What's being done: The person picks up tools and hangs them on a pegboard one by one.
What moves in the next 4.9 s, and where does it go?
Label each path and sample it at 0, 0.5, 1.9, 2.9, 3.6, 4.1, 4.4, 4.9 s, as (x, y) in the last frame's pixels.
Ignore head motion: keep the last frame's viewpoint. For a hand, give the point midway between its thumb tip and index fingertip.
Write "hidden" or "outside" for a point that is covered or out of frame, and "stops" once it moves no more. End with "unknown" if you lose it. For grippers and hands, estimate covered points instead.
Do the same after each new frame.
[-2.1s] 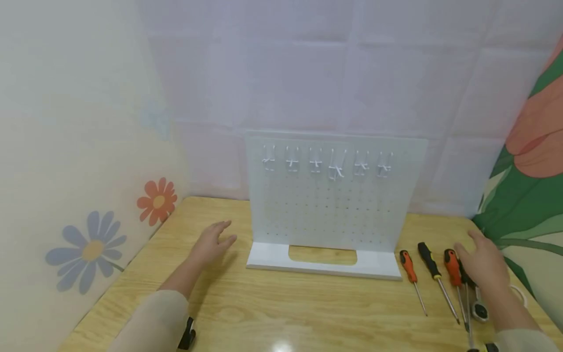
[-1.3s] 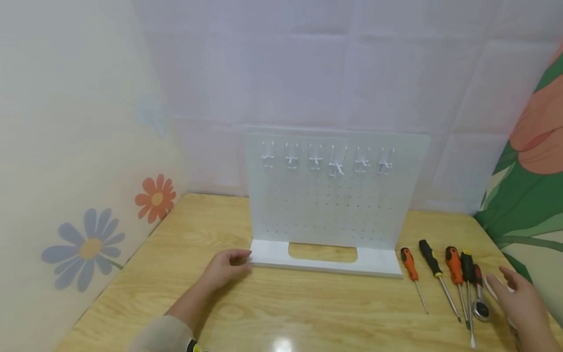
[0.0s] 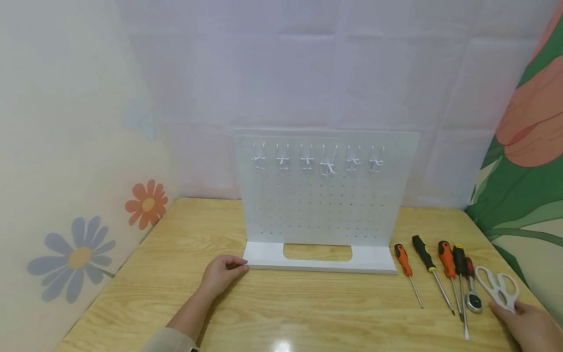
white-handled scissors: (504, 300) hidden (438, 220) (356, 190) (297, 189) (265, 188) stops

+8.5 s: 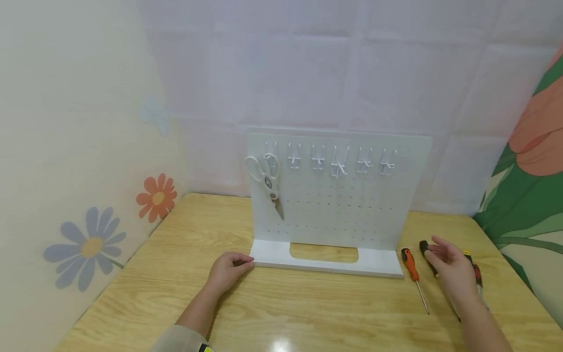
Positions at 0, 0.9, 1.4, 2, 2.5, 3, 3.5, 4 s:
red and black ratchet wrench: (480, 291) (480, 291) (480, 291) (479, 292) (479, 291) (482, 287) (483, 277) (457, 258)
right hand: (407, 241) (453, 262) (460, 273) (457, 280) (457, 282) (462, 279) (461, 265) (435, 247)

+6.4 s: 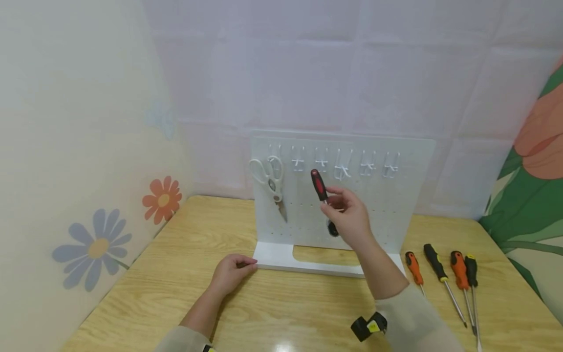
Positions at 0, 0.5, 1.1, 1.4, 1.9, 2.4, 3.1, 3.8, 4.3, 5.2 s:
red and black ratchet wrench: (325, 202) (309, 196) (307, 195) (306, 195) (305, 192) (302, 191) (296, 189) stops
right hand: (305, 197) (289, 190) (287, 190) (286, 189) (285, 186) (284, 186) (283, 186) (293, 195) (314, 205) (364, 224)

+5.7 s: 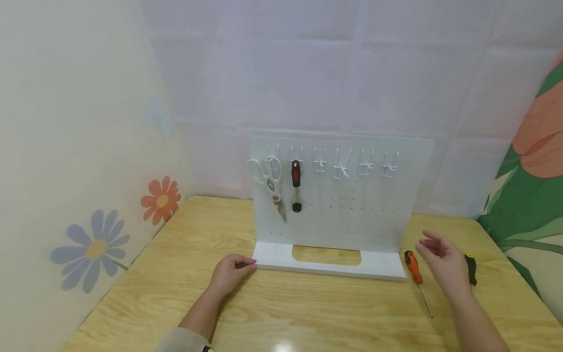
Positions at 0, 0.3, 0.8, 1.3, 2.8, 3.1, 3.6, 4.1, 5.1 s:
black and yellow flathead screwdriver: (472, 283) (472, 283) (472, 283) (472, 283) (481, 287) (481, 280) (469, 260) (433, 246) (365, 228)
right hand: (398, 236) (414, 246) (440, 258) (455, 274) (460, 282) (461, 272) (447, 250) (413, 237) (346, 221)

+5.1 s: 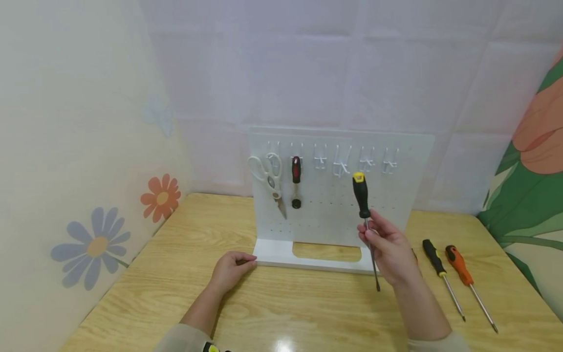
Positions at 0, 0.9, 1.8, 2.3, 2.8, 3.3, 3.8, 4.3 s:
black and yellow flathead screwdriver: (366, 225) (335, 209) (326, 204) (321, 201) (321, 199) stops
right hand: (347, 218) (317, 203) (308, 200) (302, 199) (302, 197) (307, 201) (328, 213) (357, 223)

